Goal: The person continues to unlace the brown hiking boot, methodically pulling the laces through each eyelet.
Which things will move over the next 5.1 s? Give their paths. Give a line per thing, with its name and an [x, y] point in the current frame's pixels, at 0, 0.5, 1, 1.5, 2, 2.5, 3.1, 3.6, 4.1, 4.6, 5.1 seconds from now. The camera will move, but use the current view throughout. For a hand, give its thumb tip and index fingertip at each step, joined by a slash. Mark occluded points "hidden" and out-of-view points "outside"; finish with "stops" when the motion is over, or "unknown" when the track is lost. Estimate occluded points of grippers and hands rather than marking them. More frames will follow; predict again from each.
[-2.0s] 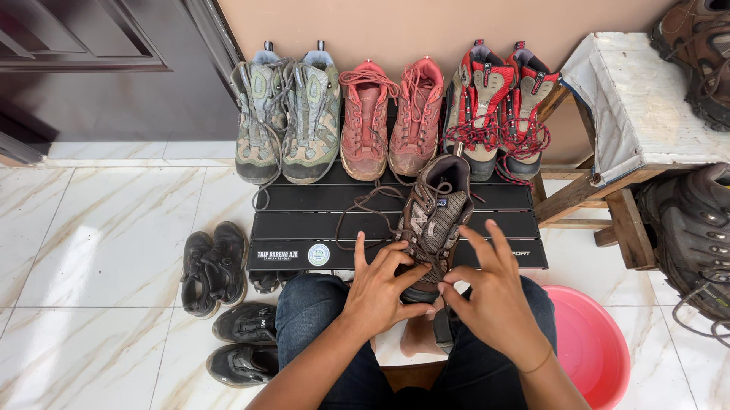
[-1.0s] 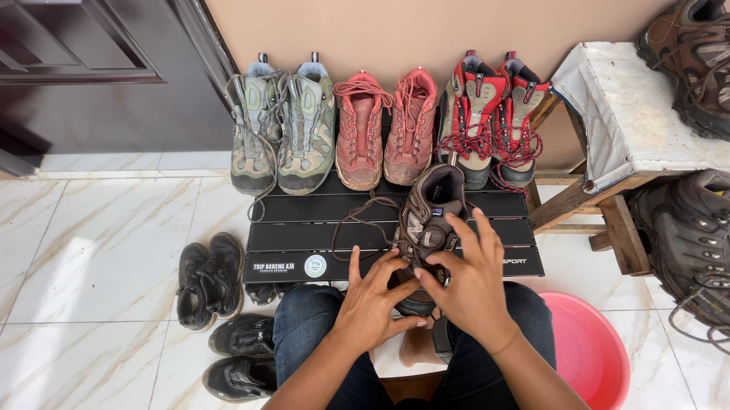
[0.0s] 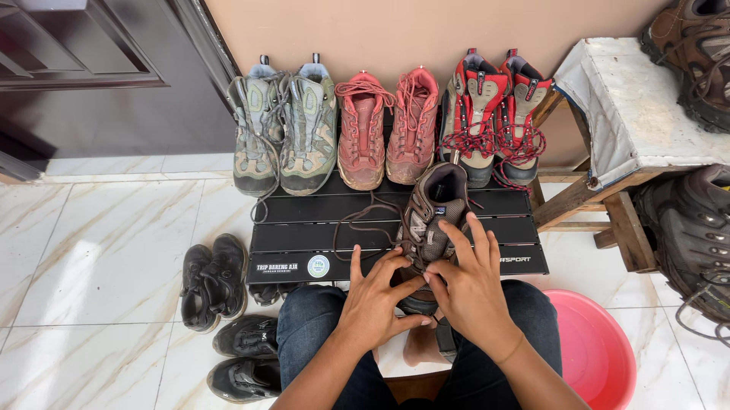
dark brown shoelace: [419, 263] [410, 255] [432, 268] [429, 272] [437, 256] [437, 259] [430, 225] [417, 220] [410, 253] [421, 246] [436, 253]
left hand: [430, 323]/[426, 280] [428, 320]/[421, 285] [429, 323]/[426, 279] [432, 323]/[424, 280] [429, 321]/[427, 278] [429, 322]/[427, 278] [410, 236]/[408, 237] [401, 202]/[397, 180] [380, 270]/[379, 258] [417, 237]/[412, 220] [443, 266]/[434, 265]
right hand: [430, 273]/[433, 277] [412, 264]/[424, 260] [466, 307]/[466, 309] [462, 319]/[462, 323] [481, 258]/[477, 258] [485, 256]/[482, 255] [506, 174]/[508, 175] [483, 190]/[480, 174] [463, 245]/[452, 234] [463, 250]/[452, 235] [450, 234]/[451, 208]

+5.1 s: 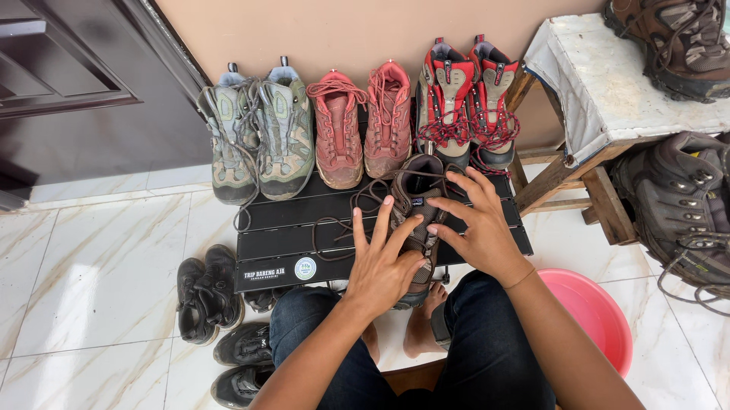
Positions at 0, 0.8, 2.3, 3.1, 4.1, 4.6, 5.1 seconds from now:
dark brown shoelace: [417, 246] [407, 252] [411, 251] [392, 247] [414, 247] [411, 248] [393, 248]
left hand: [425, 258]/[417, 259] [404, 280]/[399, 280] [422, 275]/[414, 268] [380, 260]/[374, 258] [425, 264]/[419, 265] [423, 267]/[415, 258] [390, 256]/[386, 256]

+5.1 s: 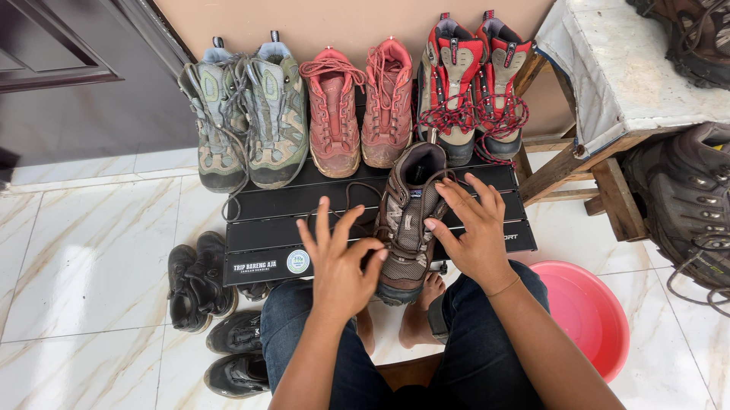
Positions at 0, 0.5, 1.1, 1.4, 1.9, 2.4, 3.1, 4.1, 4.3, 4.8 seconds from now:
dark brown shoelace: [388, 243] [407, 257] [404, 254] [407, 248] [403, 247] [398, 250] [399, 246] [402, 254] [386, 254] [418, 251]
left hand: [385, 251]/[380, 252] [414, 290]/[406, 290] [408, 281]/[401, 279] [430, 274]/[415, 262] [415, 277]/[399, 264] [409, 278]/[388, 259] [398, 262]/[381, 250] [409, 275]/[399, 276] [378, 262]/[368, 263] [425, 270]/[411, 273]

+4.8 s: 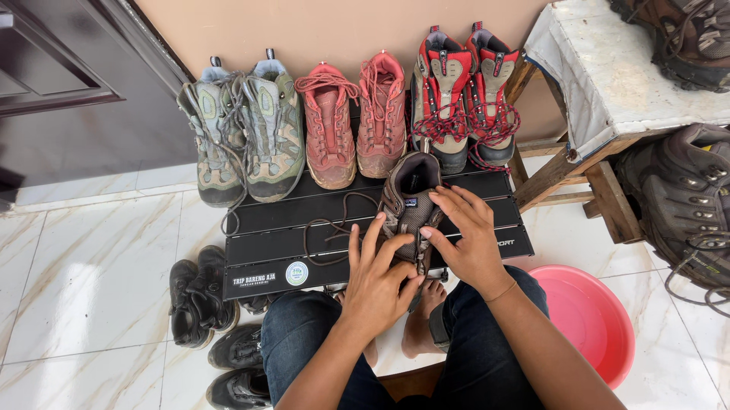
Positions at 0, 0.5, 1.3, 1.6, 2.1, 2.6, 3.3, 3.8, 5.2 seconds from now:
dark brown shoelace: [415, 259] [404, 261] [385, 259] [385, 253] [388, 255] [382, 254] [386, 261] [398, 267] [389, 249]
left hand: [423, 277]/[410, 280] [410, 275]/[402, 277] [379, 272]/[376, 261] [399, 284]/[382, 245] [397, 276]/[384, 232] [387, 273]/[385, 225] [391, 269]/[386, 224] [400, 273]/[386, 225] [388, 271]/[384, 224]
right hand: [422, 228]/[431, 194] [422, 228]/[431, 194] [422, 228]/[431, 198] [393, 256]/[396, 252] [394, 255]/[402, 254] [380, 259]/[397, 254] [380, 269]/[396, 255] [407, 274]/[412, 274] [383, 261]/[396, 254]

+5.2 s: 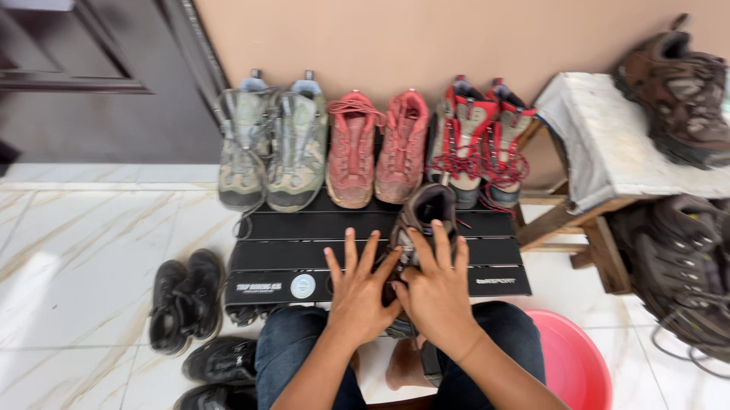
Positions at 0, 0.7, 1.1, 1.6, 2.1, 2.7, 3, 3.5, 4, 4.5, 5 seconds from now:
brown hiking boot: [419, 236] [420, 235] [419, 249] [417, 243] [421, 253] [418, 250] [421, 254] [421, 254] [417, 242] [420, 244] [421, 252]
dark brown shoelace: [401, 273] [399, 274] [419, 297] [407, 283] [424, 296] [412, 291] [419, 289] [429, 302] [404, 283] [401, 280] [411, 288]
left hand: [399, 295]/[400, 249] [397, 291]/[396, 248] [408, 296]/[398, 247] [408, 293]/[370, 245] [413, 297]/[400, 249] stops
right hand: [395, 284]/[408, 279] [400, 273]/[408, 267] [425, 307]/[431, 307] [413, 286]/[420, 285] [435, 309]/[443, 311] [416, 293]/[425, 297] [425, 288]/[432, 279] [435, 319]/[440, 319] [409, 289]/[413, 285] [400, 285]/[409, 281] [416, 295]/[431, 284]

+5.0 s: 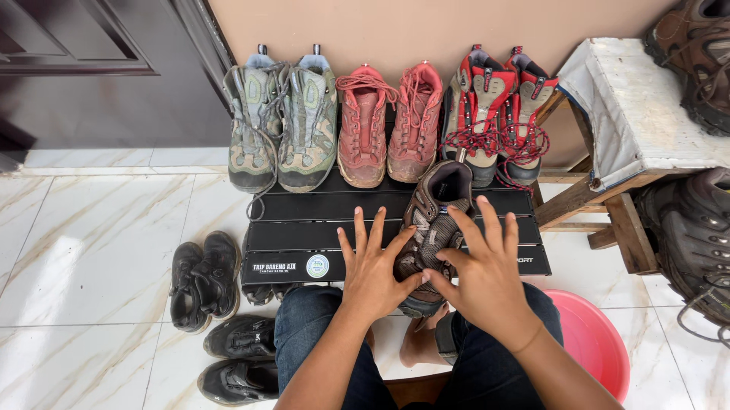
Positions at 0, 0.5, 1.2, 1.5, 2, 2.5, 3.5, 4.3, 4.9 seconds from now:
dark brown shoelace: [424, 266] [440, 274] [444, 277] [453, 269] [443, 275] [445, 272] [448, 278] [439, 290] [478, 252]
left hand: [426, 277]/[414, 231] [428, 276]/[415, 230] [427, 277]/[414, 230] [425, 277]/[414, 236] [436, 285]/[432, 273] [440, 278]/[435, 275] [444, 281]/[437, 279] [419, 300]/[408, 301] [420, 299]/[412, 297]
right hand: [429, 274]/[444, 263] [444, 281]/[450, 281] [452, 285]/[459, 288] [470, 258]/[469, 246] [451, 284]/[457, 276] [455, 240]/[450, 227] [451, 239]/[451, 228] [452, 240]/[455, 222] [479, 202]/[472, 189]

